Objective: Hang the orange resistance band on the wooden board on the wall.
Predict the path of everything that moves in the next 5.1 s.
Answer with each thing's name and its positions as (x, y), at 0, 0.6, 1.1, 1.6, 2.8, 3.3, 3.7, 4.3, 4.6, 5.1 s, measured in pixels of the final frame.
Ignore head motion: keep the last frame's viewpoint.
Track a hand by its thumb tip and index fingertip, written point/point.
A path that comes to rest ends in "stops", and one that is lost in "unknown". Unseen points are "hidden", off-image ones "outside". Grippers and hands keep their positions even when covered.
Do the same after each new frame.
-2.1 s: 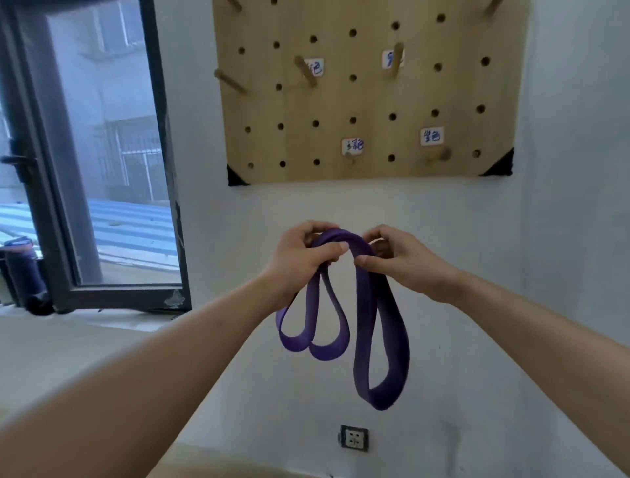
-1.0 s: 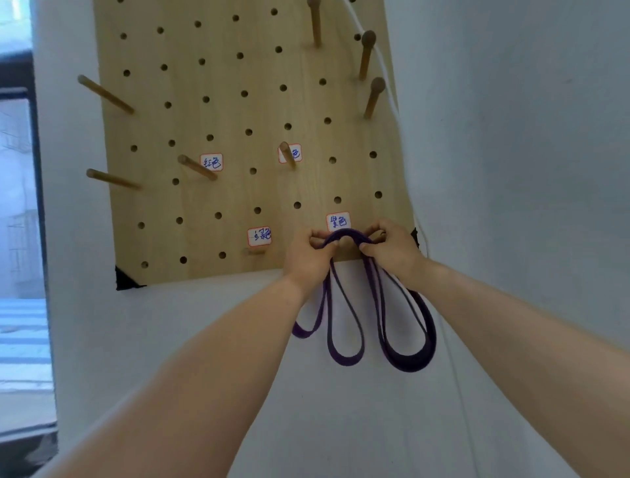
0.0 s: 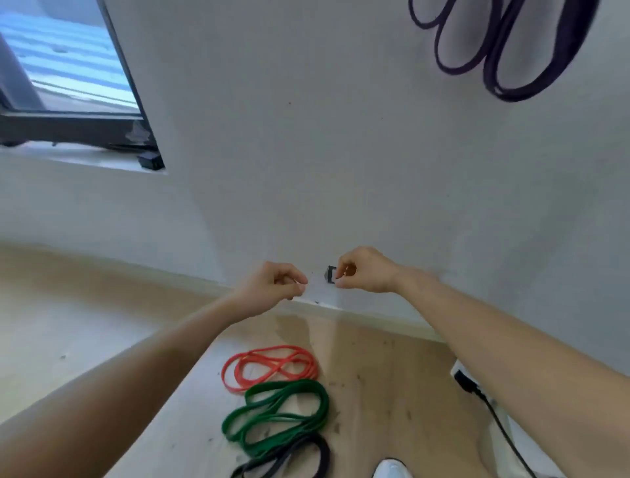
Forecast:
orange resistance band: (270, 368) (270, 368) (264, 361) (253, 338) (285, 211) outside outside outside outside outside
left hand: (300, 292)/(304, 290) (267, 416)/(266, 402) (263, 431)/(264, 417) (241, 377)/(236, 364) (290, 144)/(291, 149) outside outside outside outside outside
right hand: (337, 285)/(340, 282) (307, 365)/(316, 364) (300, 355)/(303, 351) (262, 328)/(262, 316) (322, 170)/(310, 150) outside outside outside outside outside

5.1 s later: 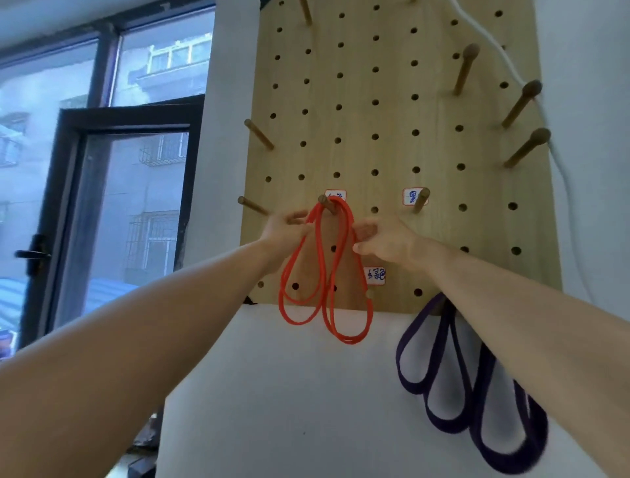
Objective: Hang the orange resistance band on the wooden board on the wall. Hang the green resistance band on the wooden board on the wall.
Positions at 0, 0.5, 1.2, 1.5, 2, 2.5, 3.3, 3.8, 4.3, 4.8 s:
green resistance band: outside outside outside outside outside outside outside outside outside (387, 384)
left hand: (313, 225)/(309, 213) (276, 391)/(283, 380) outside unknown
right hand: (355, 251)/(350, 229) (321, 374)/(320, 357) outside outside outside outside outside outside outside/(403, 453) (413, 310)/(412, 298)

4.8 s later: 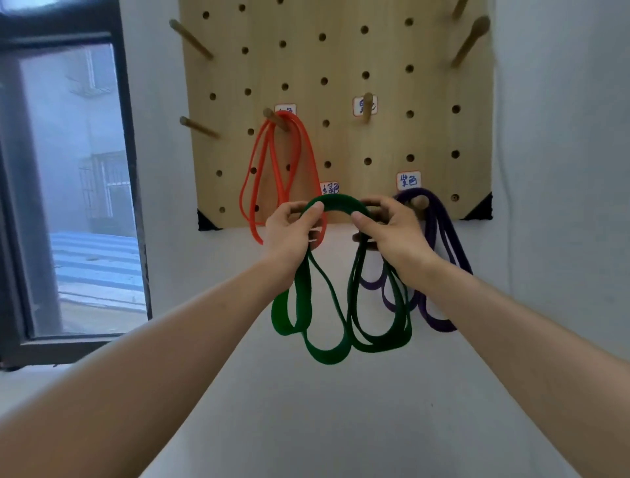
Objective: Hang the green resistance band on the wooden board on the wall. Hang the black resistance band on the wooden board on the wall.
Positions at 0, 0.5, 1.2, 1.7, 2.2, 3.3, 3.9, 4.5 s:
green resistance band: (340, 281) (332, 254) (324, 266) stops
left hand: (318, 203)/(314, 208) (318, 187)/(316, 194) (296, 231)/(299, 221) outside outside outside outside outside
right hand: (354, 214)/(353, 202) (341, 190)/(341, 188) (348, 243)/(349, 228) outside outside outside outside outside

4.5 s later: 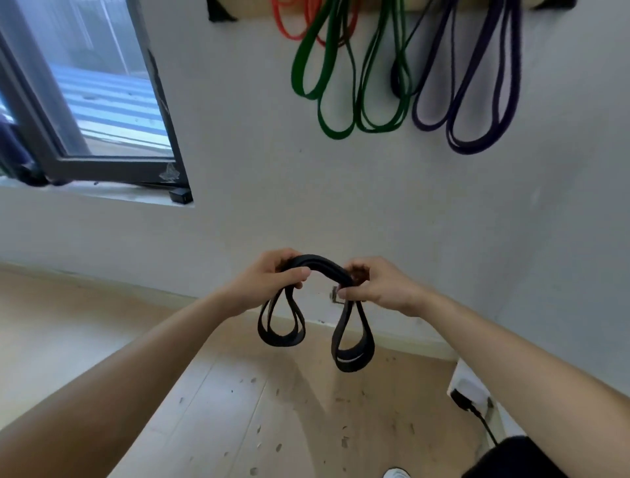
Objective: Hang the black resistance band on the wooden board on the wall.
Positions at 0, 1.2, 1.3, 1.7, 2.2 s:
black resistance band: (317, 310) outside outside outside outside
left hand: (307, 270)/(309, 271) outside outside outside outside
right hand: (339, 294)/(339, 284) outside outside outside outside

